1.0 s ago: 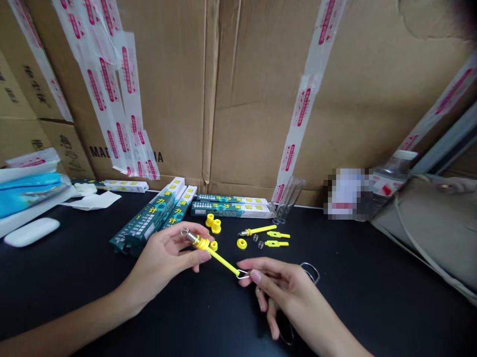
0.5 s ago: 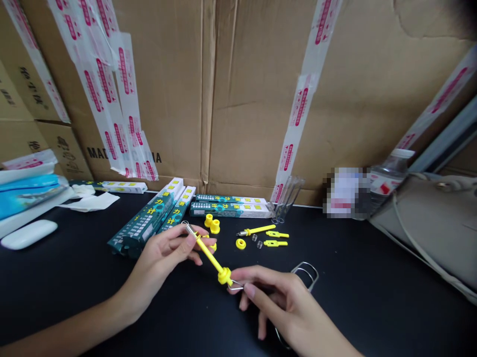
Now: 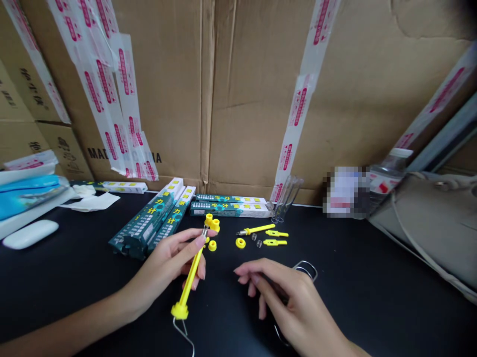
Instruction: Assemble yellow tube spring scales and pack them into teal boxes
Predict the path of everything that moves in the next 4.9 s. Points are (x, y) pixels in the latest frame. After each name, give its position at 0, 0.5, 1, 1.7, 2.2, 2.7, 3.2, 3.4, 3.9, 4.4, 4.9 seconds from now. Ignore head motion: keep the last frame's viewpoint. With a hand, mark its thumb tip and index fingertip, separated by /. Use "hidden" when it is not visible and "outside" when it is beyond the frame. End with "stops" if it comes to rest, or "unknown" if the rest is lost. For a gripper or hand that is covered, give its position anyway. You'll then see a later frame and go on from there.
yellow plunger rod with spring and hook: (191, 277) (184, 272) (202, 257) (183, 263) (196, 274) (203, 276) (204, 275) (204, 275) (204, 275) (196, 276) (196, 277)
flat yellow slotted piece: (274, 242) (274, 242) (274, 242) (273, 246) (236, 273) (237, 284) (242, 295) (242, 300) (234, 276) (229, 273) (235, 275)
left hand: (211, 234)/(212, 236) (214, 239)/(207, 245) (217, 255)/(210, 252) (210, 250)/(212, 246) (219, 277)/(221, 270) (219, 279)/(223, 277) (211, 270)/(224, 266) (212, 270)/(222, 265) (212, 274)/(220, 277) (215, 272)/(219, 275) (215, 269)/(219, 275)
right hand: (252, 271)/(233, 275) (278, 235)/(268, 229) (260, 246)/(263, 241) (276, 238)/(274, 247) (238, 277)/(229, 276) (235, 283)/(219, 280) (241, 286)/(221, 264) (243, 290)/(221, 263) (235, 276)/(226, 274) (232, 278)/(225, 284) (228, 276)/(222, 278)

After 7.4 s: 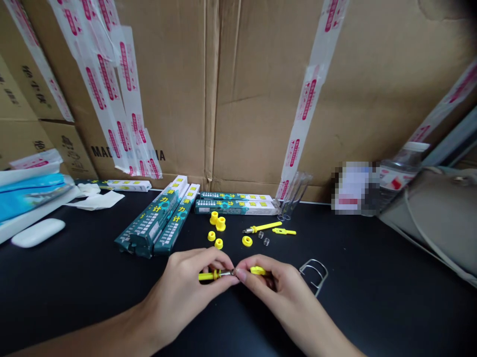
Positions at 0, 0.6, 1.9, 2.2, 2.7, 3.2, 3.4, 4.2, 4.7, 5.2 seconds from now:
flat yellow slotted piece: (258, 271) (260, 273) (245, 266) (242, 270) (243, 281) (242, 282) (241, 281) (240, 282) (238, 272) (236, 266)
left hand: (232, 276)/(232, 275) (230, 269)/(231, 269) (228, 270)/(229, 273) (226, 269)/(228, 271) (224, 269)/(225, 273) (222, 271)/(224, 274) (222, 271)/(223, 273) (221, 273)/(222, 275) (222, 272)/(217, 266) (229, 269)/(230, 260)
right hand: (235, 268)/(232, 279) (239, 271)/(226, 268) (247, 273)/(249, 299) (243, 273)/(239, 292) (242, 285)/(237, 300) (242, 284)/(246, 311) (240, 281)/(248, 308) (238, 282)/(250, 307) (233, 274)/(241, 297) (236, 265)/(242, 291)

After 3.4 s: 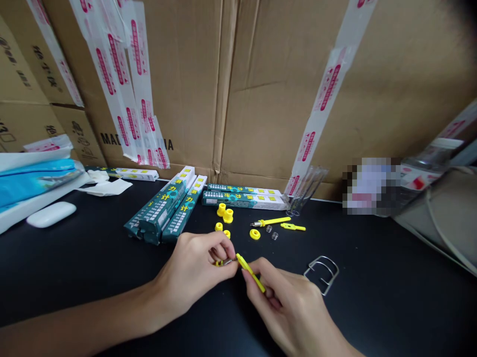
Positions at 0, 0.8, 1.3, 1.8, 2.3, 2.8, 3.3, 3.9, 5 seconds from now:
flat yellow slotted piece: (250, 272) (248, 272) (246, 263) (244, 257) (247, 259) (249, 256) (253, 254) stops
left hand: (229, 261)/(231, 263) (228, 263)/(230, 265) (229, 262)/(225, 255) (238, 259)/(238, 250) (233, 261)/(235, 258) (235, 258)/(239, 254) (235, 256)/(239, 258) (235, 260)/(239, 259) (238, 264)/(245, 253)
right hand: (249, 272)/(257, 299) (246, 272)/(259, 298) (241, 265)/(249, 288) (245, 256)/(249, 282) (249, 248)/(251, 283) (253, 243)/(255, 282) (251, 242)/(251, 275) (252, 247)/(248, 256) (262, 243)/(259, 250)

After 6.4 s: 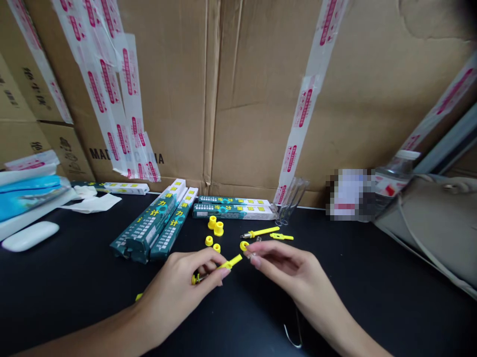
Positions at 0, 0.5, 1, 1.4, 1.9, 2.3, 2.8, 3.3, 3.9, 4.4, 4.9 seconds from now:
yellow plunger rod with spring and hook: (194, 281) (194, 282) (195, 284) (194, 282) (194, 282) (194, 281) (195, 283) (197, 284) (178, 289) (212, 281) (221, 270)
flat yellow slotted piece: (230, 264) (233, 268) (234, 270) (231, 264) (232, 266) (231, 265) (232, 267) (230, 267) (227, 240) (225, 215) (215, 203)
small metal coil spring: (248, 255) (245, 264) hidden hidden hidden hidden hidden hidden hidden hidden hidden
clear plastic scale tube: (294, 201) (294, 201) (294, 201) (294, 201) (296, 201) (346, 200) (261, 242) (257, 247) (252, 231) (239, 195) (219, 185)
left hand: (226, 270)/(229, 274) (229, 272)/(231, 282) (231, 275)/(232, 283) (228, 271)/(228, 280) (230, 273)/(227, 283) (231, 272)/(228, 278) (232, 278)/(222, 281) (235, 279)/(231, 264) (224, 232)/(219, 254) (226, 202)/(230, 220) (211, 205)/(221, 211)
right hand: (251, 257)/(247, 253) (242, 266)/(237, 259) (237, 273)/(242, 250) (296, 210)/(308, 203) (286, 214)/(287, 210) (325, 208)/(321, 204) (245, 256)/(240, 248) (234, 269)/(231, 264) (219, 289)/(223, 258) (195, 340)/(203, 305) (206, 315)/(207, 319)

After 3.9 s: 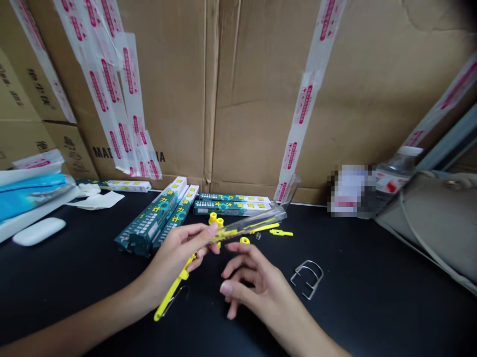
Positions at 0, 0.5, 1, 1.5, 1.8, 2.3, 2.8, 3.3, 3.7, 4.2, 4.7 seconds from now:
yellow plunger rod with spring and hook: (179, 281) (211, 273) (221, 263) (237, 241) (225, 247) (222, 244) (219, 243) (224, 246) (224, 245) (228, 252) (226, 243)
flat yellow slotted piece: (226, 235) (224, 210) (215, 199) (224, 181) (198, 199) (181, 200) (189, 195) (192, 191) (190, 194) (191, 207) (193, 191)
clear plastic scale tube: (250, 225) (237, 191) (218, 181) (231, 208) (215, 225) (206, 226) (207, 220) (213, 221) (211, 222) (211, 229) (213, 222)
left hand: (224, 227)/(219, 248) (225, 198)/(229, 216) (210, 202)/(220, 206) (241, 226)/(242, 237) (231, 235)/(232, 236) (226, 238)/(227, 238) (228, 234)/(230, 236) (235, 243)/(240, 250) (239, 242)/(242, 251) (242, 251)/(242, 255) (236, 244)/(244, 243)
right hand: (218, 281)/(223, 252) (196, 327)/(203, 296) (206, 304)/(207, 309) (233, 264)/(226, 289) (225, 272)/(221, 297) (233, 262)/(229, 295) (228, 266)/(223, 289) (229, 268)/(229, 288) (229, 263)/(223, 274) (234, 264)/(224, 288) (231, 263)/(225, 287)

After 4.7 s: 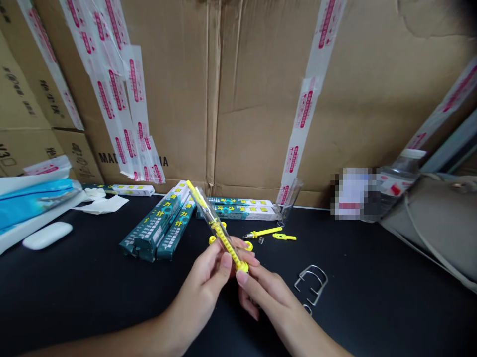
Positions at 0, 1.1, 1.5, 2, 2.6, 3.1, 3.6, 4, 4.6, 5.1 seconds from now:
yellow plunger rod with spring and hook: (230, 248) (212, 262) (214, 263) (215, 257) (215, 278) (200, 289) (204, 271) (201, 279) (202, 278) (217, 279)
flat yellow slotted piece: (197, 196) (179, 214) (173, 214) (239, 205) (259, 262) (253, 278) (241, 259) (245, 269) (242, 265) (250, 275)
clear plastic scale tube: (217, 227) (197, 238) (198, 244) (225, 238) (232, 272) (226, 282) (222, 266) (223, 274) (222, 271) (229, 278)
left hand: (239, 249)/(247, 247) (215, 247)/(218, 247) (224, 263)/(229, 254) (231, 256)/(232, 256) (216, 273)/(221, 277) (230, 297)/(223, 282) (222, 267)/(215, 273) (225, 280)/(227, 271) (222, 282)/(224, 267) (227, 276)/(222, 282)
right hand: (235, 268)/(229, 292) (222, 296)/(219, 298) (238, 280)/(247, 281) (234, 295)/(244, 249) (252, 265)/(252, 255) (245, 286)/(252, 263) (269, 249)/(257, 236) (261, 264)/(243, 248) (252, 268)/(247, 261) (256, 251)/(249, 240)

